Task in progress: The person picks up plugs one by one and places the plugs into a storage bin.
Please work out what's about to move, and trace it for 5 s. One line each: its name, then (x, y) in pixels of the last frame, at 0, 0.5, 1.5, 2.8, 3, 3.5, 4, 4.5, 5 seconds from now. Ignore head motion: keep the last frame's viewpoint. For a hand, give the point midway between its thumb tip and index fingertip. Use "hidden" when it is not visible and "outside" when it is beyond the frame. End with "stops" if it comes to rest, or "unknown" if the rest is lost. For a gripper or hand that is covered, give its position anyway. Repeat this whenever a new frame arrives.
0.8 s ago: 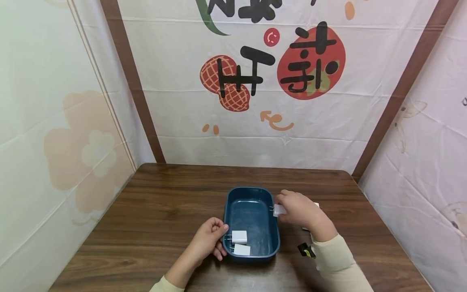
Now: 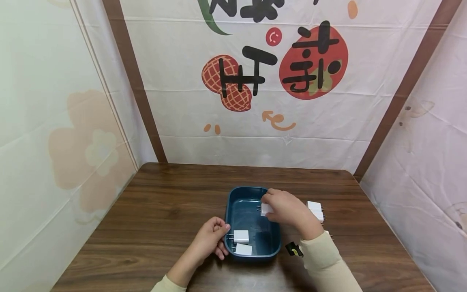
white plug adapter: (266, 209) (259, 211) (250, 218) (241, 222) (241, 223) stops
right hand: (254, 210) (247, 210) (238, 219) (230, 222) (230, 223) (229, 225) (229, 225) (231, 225) (235, 223)

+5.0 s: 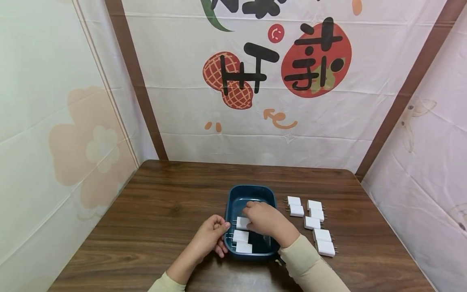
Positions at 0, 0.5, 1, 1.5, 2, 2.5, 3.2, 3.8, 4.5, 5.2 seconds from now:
right hand: (235, 221) (242, 217) (251, 210) (262, 204) (268, 203) (276, 207) (279, 208) (280, 208) stops

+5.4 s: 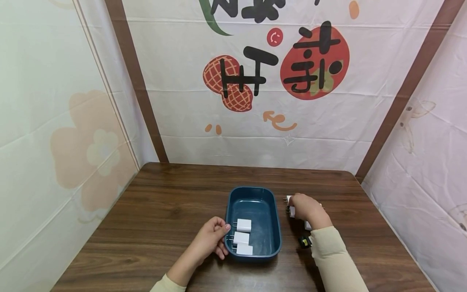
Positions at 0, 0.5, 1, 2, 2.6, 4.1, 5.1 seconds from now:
white plug adapter: (293, 212) (292, 211) (291, 210) (284, 201) (273, 197) (252, 204) (246, 209)
right hand: (283, 211) (283, 211) (281, 209) (274, 202) (264, 197) (241, 204) (235, 209)

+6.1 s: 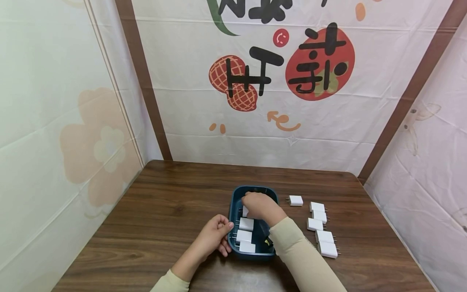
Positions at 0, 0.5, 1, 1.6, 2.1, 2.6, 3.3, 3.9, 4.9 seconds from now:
right hand: (236, 212) (235, 213) (234, 214) (233, 215) (233, 215) (234, 213) (236, 208) (239, 208) (243, 204)

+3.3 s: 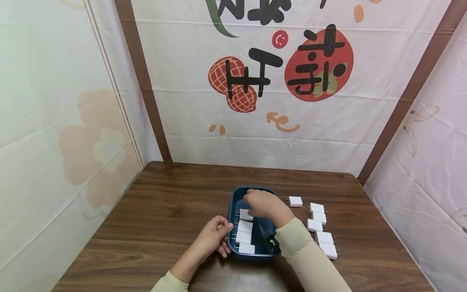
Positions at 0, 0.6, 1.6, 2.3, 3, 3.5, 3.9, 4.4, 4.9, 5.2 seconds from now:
right hand: (236, 209) (238, 208) (242, 205) (256, 198) (269, 192) (272, 193) (277, 195) (280, 196) stops

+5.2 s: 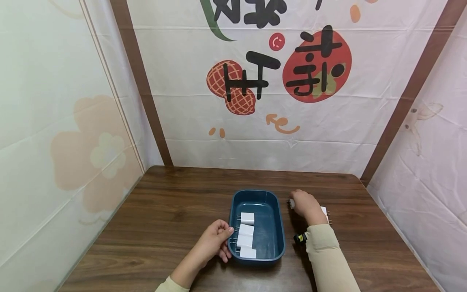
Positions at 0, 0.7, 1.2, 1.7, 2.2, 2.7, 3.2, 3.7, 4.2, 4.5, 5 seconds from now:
white plug adapter: (293, 204) (291, 204) (291, 201) (288, 198) (286, 194) (283, 195) (279, 192) (270, 190) (264, 192) (261, 193) (256, 195)
right hand: (283, 201) (282, 201) (282, 199) (279, 196) (276, 193) (274, 193) (270, 190) (261, 189) (254, 190) (251, 190) (247, 192)

